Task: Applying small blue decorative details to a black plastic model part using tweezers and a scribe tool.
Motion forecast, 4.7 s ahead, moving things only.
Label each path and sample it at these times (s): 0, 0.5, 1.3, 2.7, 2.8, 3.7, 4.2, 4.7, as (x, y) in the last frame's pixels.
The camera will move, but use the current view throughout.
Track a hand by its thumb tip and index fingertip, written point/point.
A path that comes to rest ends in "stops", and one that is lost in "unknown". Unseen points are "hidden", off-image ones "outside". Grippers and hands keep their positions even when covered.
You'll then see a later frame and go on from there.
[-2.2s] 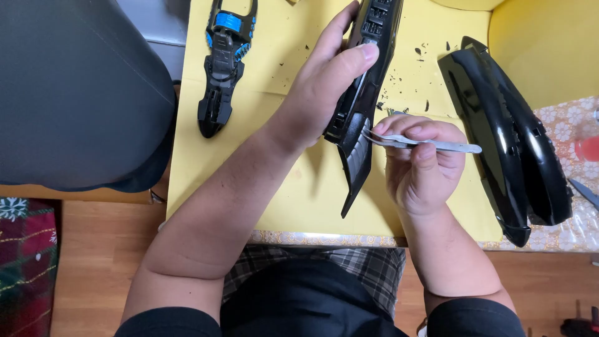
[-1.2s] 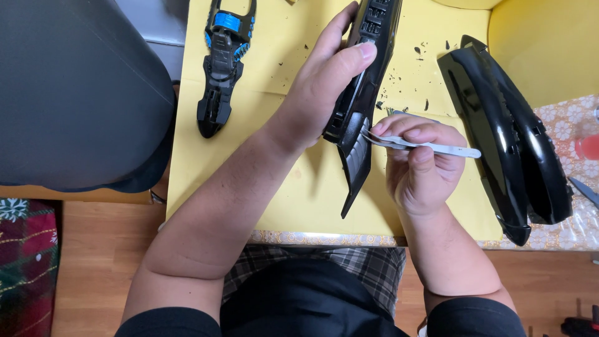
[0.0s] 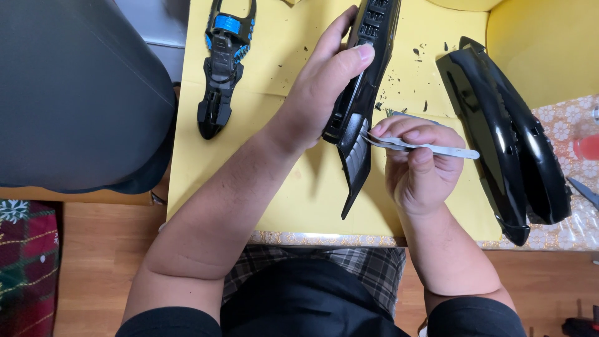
black plastic model body shell: (360, 72) (360, 72) (357, 66) (326, 28) (337, 11) outside (335, 26) (334, 66)
silver curved tweezers: (421, 147) (419, 148) (388, 188) hidden hidden hidden (397, 144) (397, 144)
left hand: (365, 48)/(372, 13) (366, 49)/(376, 16) (363, 51)/outside (327, 71)/outside (324, 63)/outside (353, 38)/outside (293, 20)/(296, 3) (276, 20)/(287, 8)
right hand: (421, 154)/(410, 138) (418, 155)/(404, 139) (378, 156)/(358, 155) (336, 143)/(352, 97) (346, 119)/(371, 80) (370, 108)/(412, 56) (419, 120)/(426, 58) (446, 81)/(424, 67)

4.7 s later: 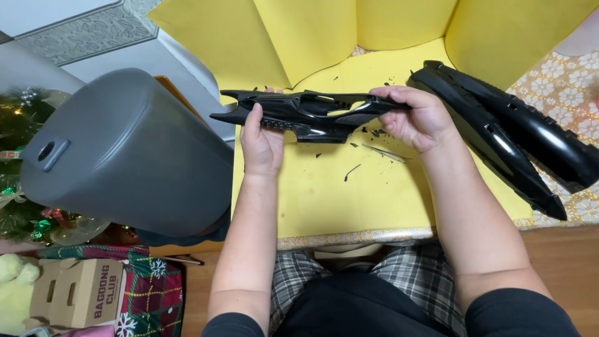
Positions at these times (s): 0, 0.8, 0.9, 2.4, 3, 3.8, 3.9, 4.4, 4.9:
black plastic model body shell: (304, 112) (324, 111) (328, 116) (369, 100) (370, 103) (372, 105) (372, 106) (376, 119) (368, 103)
left hand: (258, 100)/(264, 93) (269, 111)/(279, 108) (276, 116)/(284, 115) (273, 145)/(272, 143) (410, 292)/(417, 289) (280, 174)/(290, 192) (263, 126)/(272, 130) (307, 135)/(317, 128) (319, 157)/(317, 134)
right hand: (395, 96)/(375, 93) (393, 85)/(380, 79) (380, 90)/(386, 86) (418, 79)/(423, 57) (421, 80)/(425, 52) (422, 81)/(425, 53) (421, 82)/(424, 54) (413, 87)/(415, 57) (420, 82)/(410, 57)

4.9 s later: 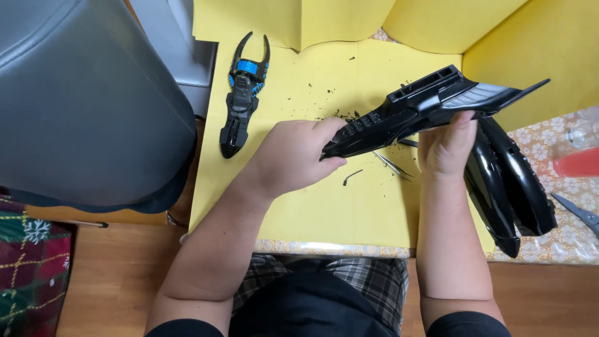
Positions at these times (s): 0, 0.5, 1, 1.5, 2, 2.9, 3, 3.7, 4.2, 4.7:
black plastic model body shell: (412, 112) (420, 112) (409, 94) (447, 97) (461, 88) (420, 88) (418, 80) (426, 64) (399, 61) (369, 68)
left hand: (339, 159)/(342, 129) (334, 153)/(341, 122) (340, 155)/(354, 107) (351, 133)/(335, 77) (326, 113)/(328, 84) (422, 101)/(402, 62) (403, 89)/(389, 46) (428, 72)/(382, 41) (383, 61)/(383, 52) (357, 52)/(336, 11)
right hand: (472, 107)/(463, 73) (450, 115)/(446, 75) (419, 112)/(444, 83) (450, 122)/(503, 108) (468, 94)/(549, 64) (435, 97)/(476, 58) (409, 120)/(483, 44) (484, 103)/(459, 45) (386, 106)/(393, 76) (362, 119)/(370, 94)

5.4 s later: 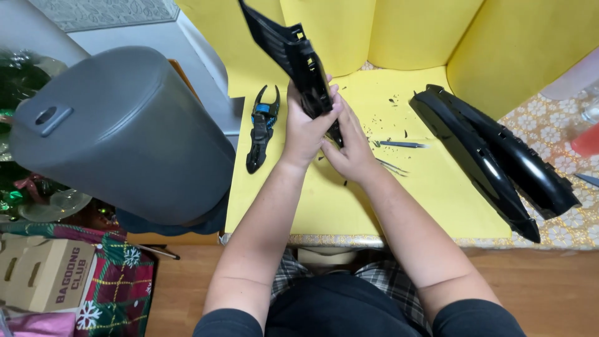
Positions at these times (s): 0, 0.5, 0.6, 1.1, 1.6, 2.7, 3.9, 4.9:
black plastic model body shell: (307, 73) (305, 77) (308, 76) (305, 85) (298, 98) (321, 105) (323, 111) (326, 112)
silver curved tweezers: (389, 166) (389, 166) (389, 166) (389, 166) (389, 166) (390, 96) (376, 121) (375, 119)
left hand: (340, 104)/(305, 70) (344, 116)/(336, 98) (342, 111)/(337, 94) (290, 97)/(328, 95) (284, 107)/(315, 99) (311, 107)/(335, 108) (312, 110)/(339, 113) (314, 113)/(341, 116)
right hand: (319, 135)/(332, 93) (319, 133)/(344, 90) (320, 133)/(346, 89) (307, 153)/(309, 111) (381, 144)/(381, 146) (395, 97)/(370, 105) (359, 120)/(361, 121) (357, 119)/(362, 122)

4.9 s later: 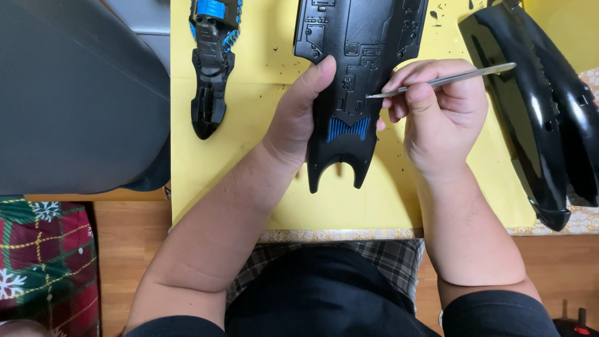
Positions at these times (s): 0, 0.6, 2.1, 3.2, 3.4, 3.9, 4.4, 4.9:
silver curved tweezers: (442, 81) (443, 79) (446, 78) (434, 79) (429, 82) (416, 82) (407, 84) (407, 90)
left hand: (334, 64)/(382, 71) (335, 63)/(385, 73) (332, 64)/(385, 70) (333, 61)/(379, 75) (333, 60)/(379, 78) (333, 58)/(376, 75) (333, 55)/(380, 78) (326, 52)/(374, 57)

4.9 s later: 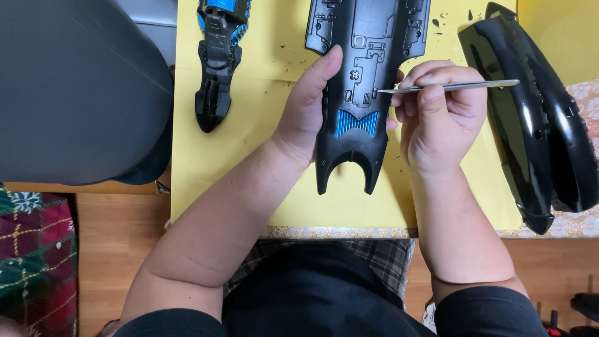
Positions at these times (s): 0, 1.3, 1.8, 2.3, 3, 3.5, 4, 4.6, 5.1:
black plastic model body shell: (362, 56) (356, 52) (341, 37) (336, 33) (333, 30) (364, 52) (370, 59) (373, 59) (366, 56)
silver curved tweezers: hidden hidden (430, 109) (415, 110) stops
small black scrap piece: hidden hidden (375, 104) (375, 104) (398, 104) (420, 105) (383, 92) (376, 106) (441, 85)
left hand: (343, 50)/(386, 59) (337, 43)/(391, 52) (321, 28)/(369, 39) (315, 25)/(365, 39) (312, 24)/(364, 38) (348, 53)/(388, 65) (354, 57)/(383, 60) (353, 54)/(395, 66) (346, 48)/(395, 71)
right hand: (429, 85)/(427, 83) (494, 56)/(489, 58) (404, 111)/(407, 118) (440, 107)/(439, 103) (367, 131)/(377, 139) (415, 98)/(410, 96) (393, 91)/(393, 98) (385, 103)/(386, 108) (432, 90)/(434, 87)

